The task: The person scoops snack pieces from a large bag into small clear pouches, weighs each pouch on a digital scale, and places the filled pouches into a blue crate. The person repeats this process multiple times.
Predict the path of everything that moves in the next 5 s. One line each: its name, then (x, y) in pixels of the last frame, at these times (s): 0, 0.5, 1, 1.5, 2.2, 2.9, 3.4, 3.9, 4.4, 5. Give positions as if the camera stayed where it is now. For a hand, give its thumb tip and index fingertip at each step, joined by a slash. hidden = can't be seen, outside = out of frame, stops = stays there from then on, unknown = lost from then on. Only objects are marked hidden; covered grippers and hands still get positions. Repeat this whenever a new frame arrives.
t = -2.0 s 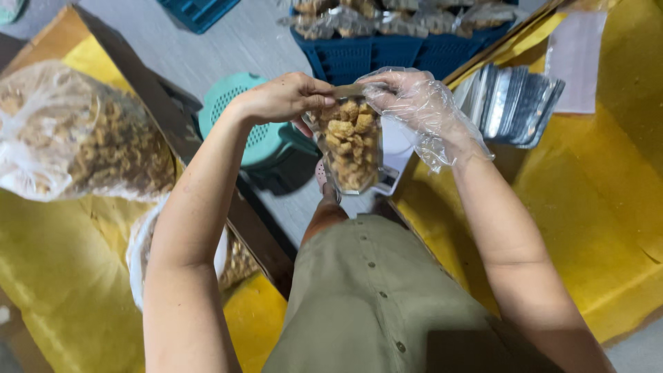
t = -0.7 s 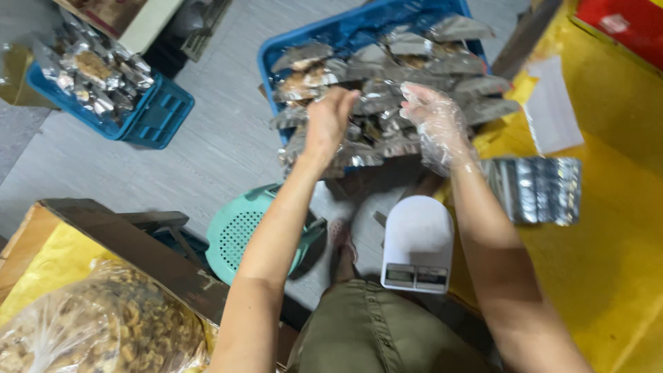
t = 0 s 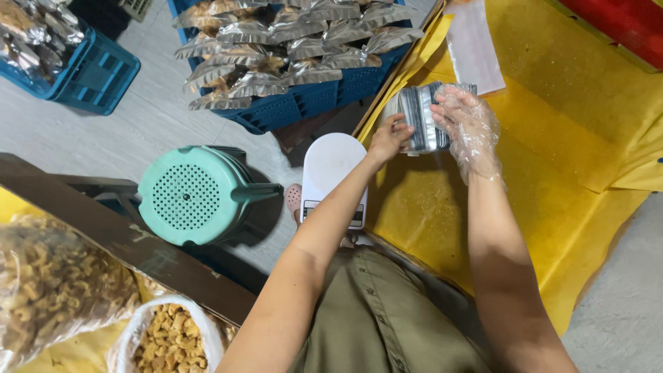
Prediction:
clear and silver zip pouch: (406, 119) (409, 113) (390, 106) (231, 273) outside outside outside outside outside outside
left hand: (413, 130)/(403, 115) (413, 121)/(404, 110) (377, 109)/(378, 105) (231, 283)/(231, 287) outside outside outside outside outside outside
right hand: (447, 99)/(447, 90) (435, 99)/(432, 86) (423, 97)/(420, 81) (230, 276)/(228, 269) outside outside outside outside outside outside

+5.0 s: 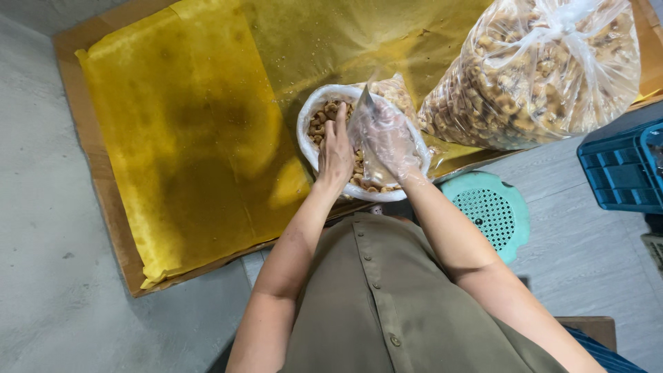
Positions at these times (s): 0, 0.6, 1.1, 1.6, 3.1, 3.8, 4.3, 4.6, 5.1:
clear and silver zip pouch: (362, 116) (349, 121) (358, 121) (362, 124) (355, 119) (355, 118) (349, 122) (358, 120) (359, 115)
left hand: (346, 139)/(342, 105) (304, 133)/(299, 123) (298, 130)/(301, 123) (320, 131)/(324, 126) (293, 125)/(303, 120) (289, 127)/(306, 126) (305, 131)/(307, 128) (340, 134)/(338, 125) (359, 141)/(352, 124)
right hand: (364, 124)/(361, 102) (391, 130)/(388, 126) (397, 129)/(394, 127) (387, 129)/(383, 128) (399, 126)/(394, 122) (407, 124)/(403, 118) (394, 123)/(390, 116) (377, 153)/(361, 127) (363, 129)/(360, 123)

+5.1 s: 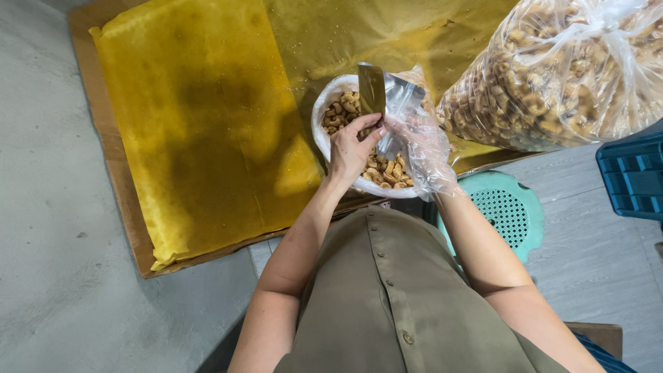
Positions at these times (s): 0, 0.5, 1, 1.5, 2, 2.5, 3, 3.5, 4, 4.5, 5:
clear and silver zip pouch: (387, 106) (387, 109) (391, 107) (394, 107) (394, 108) (394, 108) (393, 111) (385, 111) (386, 122) (392, 129) (393, 128)
left hand: (384, 133)/(378, 114) (383, 129)/(376, 113) (381, 128)/(380, 114) (383, 130)/(381, 115) (383, 131)/(382, 115) (383, 132)/(381, 117) (373, 127)/(380, 112) (336, 130)/(345, 116) (322, 123)/(325, 129) (327, 138)/(322, 144) (326, 140)/(330, 138)
right hand: (391, 121)/(388, 114) (391, 126)/(387, 123) (393, 126)/(389, 118) (393, 125)/(390, 118) (393, 125)/(392, 118) (393, 128)/(391, 121) (395, 128)/(397, 122) (425, 117)/(432, 131) (436, 135)/(431, 124) (443, 138)/(436, 130) (445, 139)/(439, 130)

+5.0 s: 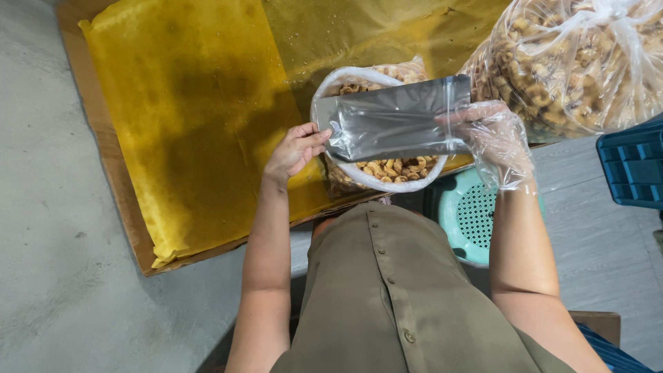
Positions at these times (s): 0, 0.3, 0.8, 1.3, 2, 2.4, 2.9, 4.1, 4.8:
clear and silver zip pouch: (394, 119) (395, 116) (382, 110) (388, 109) (324, 96) (329, 93) (339, 102) (355, 108) (410, 118)
open plastic bag of snacks with rolled rim: (380, 157) (380, 157) (380, 157) (380, 157) (393, 132) (396, 119) (390, 125) stops
handful of golden snack pieces: hidden hidden hidden hidden hidden hidden hidden (396, 125) (451, 99)
left hand: (325, 132)/(329, 130) (325, 126)/(326, 124) (377, 125)/(373, 119) (375, 112)/(383, 98) (298, 109)/(312, 89) (304, 109)/(316, 86) (312, 110)/(327, 94) (333, 116)/(354, 83) (416, 143)/(407, 102)
right hand: (448, 130)/(442, 121) (447, 124)/(442, 108) (392, 123)/(383, 111) (400, 126)/(399, 115) (441, 84)/(440, 95) (457, 71)/(450, 63) (434, 88)/(445, 71) (386, 123)/(387, 117) (489, 96)/(469, 78)

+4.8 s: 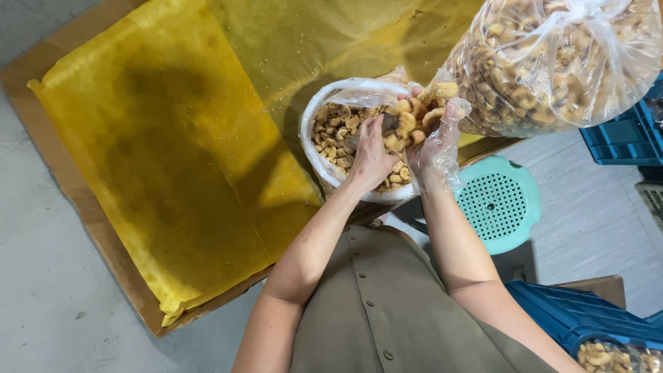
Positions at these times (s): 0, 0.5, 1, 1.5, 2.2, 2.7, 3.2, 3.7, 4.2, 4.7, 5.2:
clear and silver zip pouch: (383, 133) (391, 141) (389, 137) (344, 147) (335, 145) (337, 144) (386, 139) (382, 136) (377, 134) (363, 135) (348, 146)
handful of golden snack pieces: hidden hidden hidden hidden hidden (384, 155) (416, 111) (397, 116) (392, 128) hidden hidden
left hand: (395, 157)/(378, 116) (399, 156)/(381, 115) (389, 154)/(383, 116) (331, 155)/(337, 124) (324, 155)/(329, 124) (327, 161)/(333, 122) (383, 161)/(373, 120) (385, 157)/(375, 119) (378, 147)/(372, 113) (360, 148)/(364, 114) (337, 158)/(343, 126)
right hand: (457, 108)/(434, 90) (453, 108)/(447, 88) (433, 106)/(424, 94) (368, 153)/(387, 121) (367, 179)/(374, 149) (379, 158)/(377, 151) (426, 111)/(428, 91) (410, 129)/(413, 118) (408, 120)/(417, 97) (380, 116)/(379, 104) (375, 171)/(387, 135)

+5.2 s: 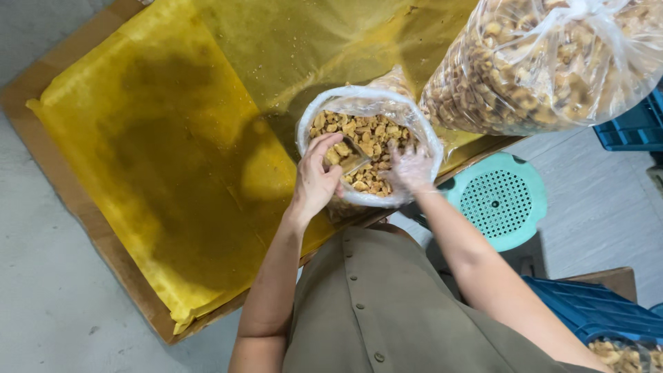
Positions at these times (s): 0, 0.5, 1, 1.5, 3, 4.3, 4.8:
clear and silver zip pouch: (346, 155) (335, 157) (347, 158) (364, 156) (358, 171) outside outside
left hand: (336, 168)/(340, 136) (323, 169)/(326, 136) (335, 177)/(343, 140) (355, 168)/(361, 134) (345, 176)/(358, 146) outside outside
right hand: (377, 174)/(388, 136) (370, 185)/(380, 161) (397, 144)/(394, 143) (407, 120)/(399, 113) (409, 147)/(413, 135) outside outside

